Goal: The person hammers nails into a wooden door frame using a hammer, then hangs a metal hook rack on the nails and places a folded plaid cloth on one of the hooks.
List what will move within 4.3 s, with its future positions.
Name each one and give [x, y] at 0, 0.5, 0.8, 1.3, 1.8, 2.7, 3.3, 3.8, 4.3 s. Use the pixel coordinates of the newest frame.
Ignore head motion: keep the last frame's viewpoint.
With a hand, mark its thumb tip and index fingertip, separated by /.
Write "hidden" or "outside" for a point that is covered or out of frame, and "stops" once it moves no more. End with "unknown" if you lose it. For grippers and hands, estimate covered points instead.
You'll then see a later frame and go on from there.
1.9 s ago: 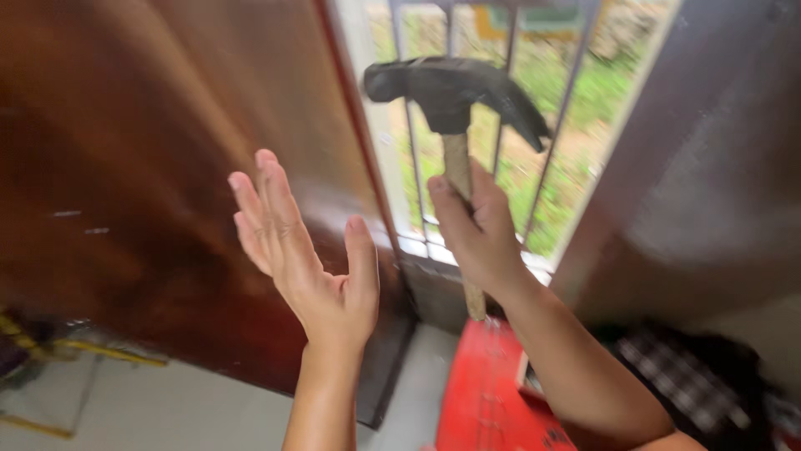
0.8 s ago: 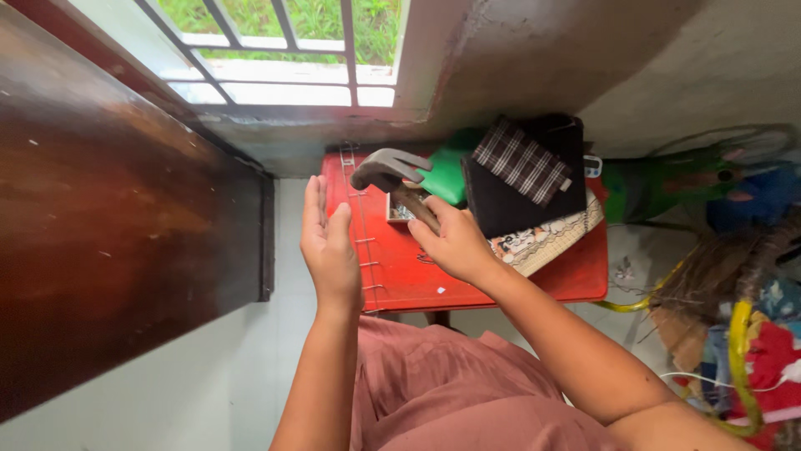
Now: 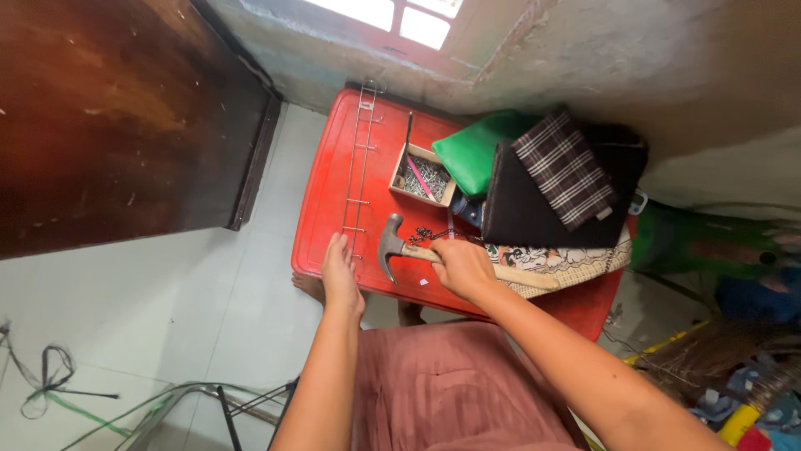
claw hammer with wooden handle: [428, 256] [431, 241] [422, 227] [419, 229] [413, 223] [306, 349] [306, 349] [306, 349] hidden
metal wire hook rack: [358, 178] [358, 178] [369, 162] [372, 162] [355, 159] [299, 108] outside outside hidden
left hand: [341, 241]/[337, 233] [382, 251]/[364, 236] [383, 259]/[368, 237] [366, 262]/[343, 249] [349, 243]/[343, 246] [235, 301]/[262, 314] [119, 285]/[169, 303] outside unknown
right hand: [435, 265]/[435, 255] [434, 251]/[433, 237] [423, 236]/[423, 222] [427, 237]/[422, 224] [419, 229]/[419, 217] [328, 177]/[325, 158] [171, 91]/[164, 88] unknown

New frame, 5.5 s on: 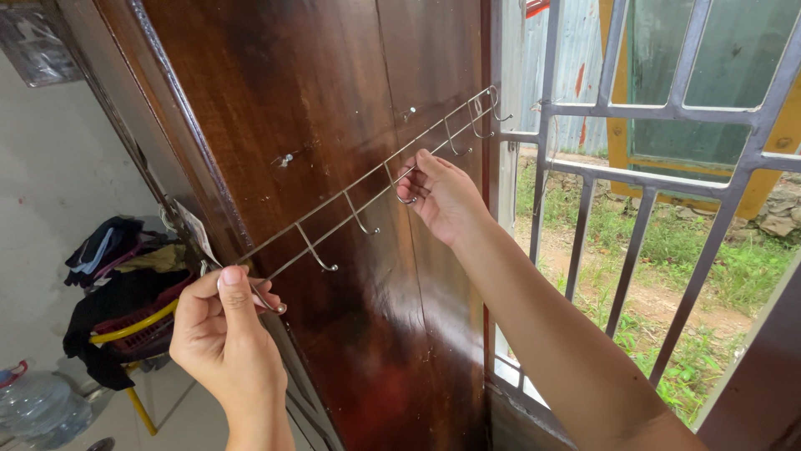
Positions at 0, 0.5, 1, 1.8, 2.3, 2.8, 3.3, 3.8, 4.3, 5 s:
metal wire hook rack: [388, 175] [366, 160] [354, 145] [364, 138] [359, 137] [357, 139] [359, 140] [352, 141] [352, 143] [347, 146]
left hand: [232, 272]/[242, 274] [202, 223]/[215, 232] [188, 179]/[205, 196] [200, 171]/[212, 184] [193, 173]/[208, 190] [195, 181]/[210, 194] [205, 189]/[216, 203] [214, 188]/[215, 201] [208, 186]/[214, 201] [202, 187]/[207, 199]
right hand: [423, 152]/[415, 164] [418, 134]/[411, 146] [416, 124]/[409, 137] [420, 120]/[418, 134] [414, 116]/[412, 130] [412, 116]/[409, 132] [411, 121]/[411, 143] [459, 132]/[487, 116] [460, 134]/[451, 131] [458, 136]/[449, 134]

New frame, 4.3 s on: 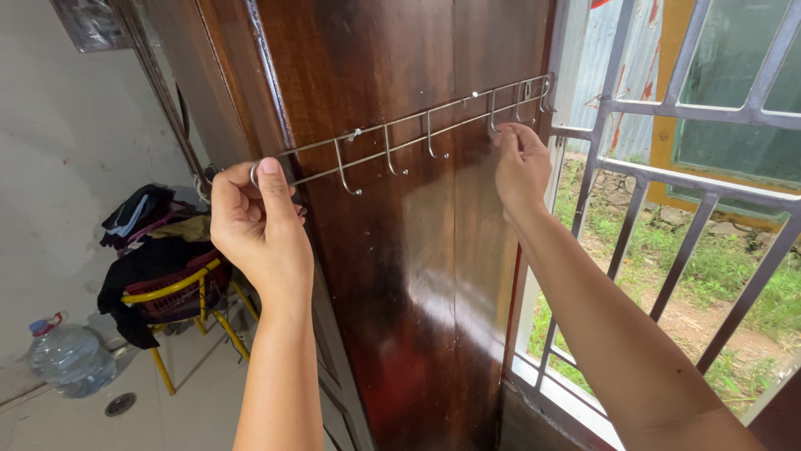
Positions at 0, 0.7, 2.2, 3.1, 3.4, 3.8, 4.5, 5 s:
left hand: [269, 162]/[272, 178] [264, 163]/[266, 175] [472, 303]/[425, 247] outside outside outside outside outside
right hand: [507, 131]/[498, 128] [505, 132]/[495, 131] [529, 239]/[554, 195] outside outside outside outside outside

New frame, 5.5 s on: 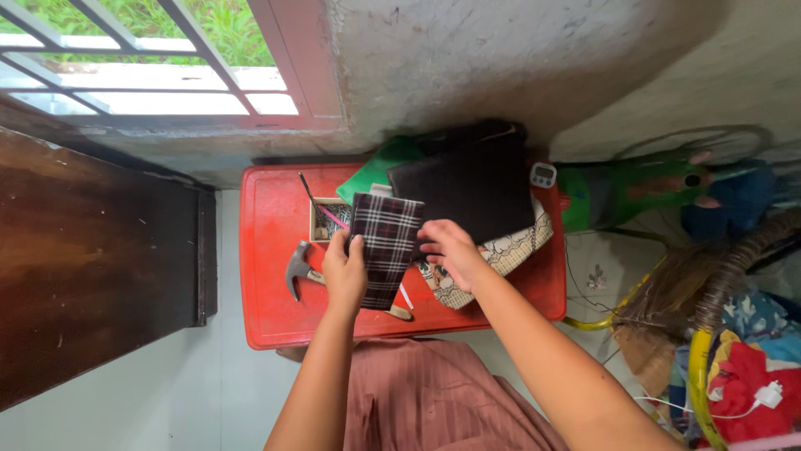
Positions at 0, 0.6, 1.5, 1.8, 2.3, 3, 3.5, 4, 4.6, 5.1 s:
left hand: [357, 237]/[358, 235] [369, 246]/[367, 231] [307, 251]/[292, 234] [290, 261]/[267, 231] [280, 258]/[260, 231] [211, 276]/[180, 251] outside unknown
right hand: [432, 229]/[429, 229] [419, 221]/[416, 211] [360, 223]/[354, 213] [337, 226]/[328, 214] [328, 225]/[315, 213] [266, 233]/[249, 220] outside unknown

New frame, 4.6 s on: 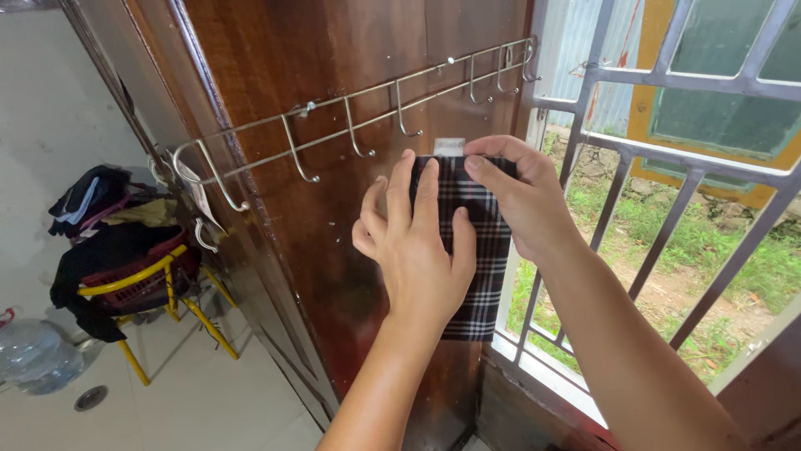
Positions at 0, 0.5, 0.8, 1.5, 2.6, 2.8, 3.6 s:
folded plaid cloth: [476, 248] [470, 240] [474, 243] [511, 370] [536, 393] [532, 383] [524, 373]
left hand: [459, 217]/[431, 167] [450, 200]/[423, 153] [452, 189]/[431, 153] [469, 303]/[465, 282] [502, 325]/[507, 307] [500, 324]/[507, 300] [496, 318]/[492, 294]
right hand: [469, 163]/[465, 152] [459, 154]/[456, 145] [469, 167]/[470, 155] [526, 313]/[519, 302] [554, 333]/[539, 324] [535, 352]/[535, 327] [522, 327]/[524, 295]

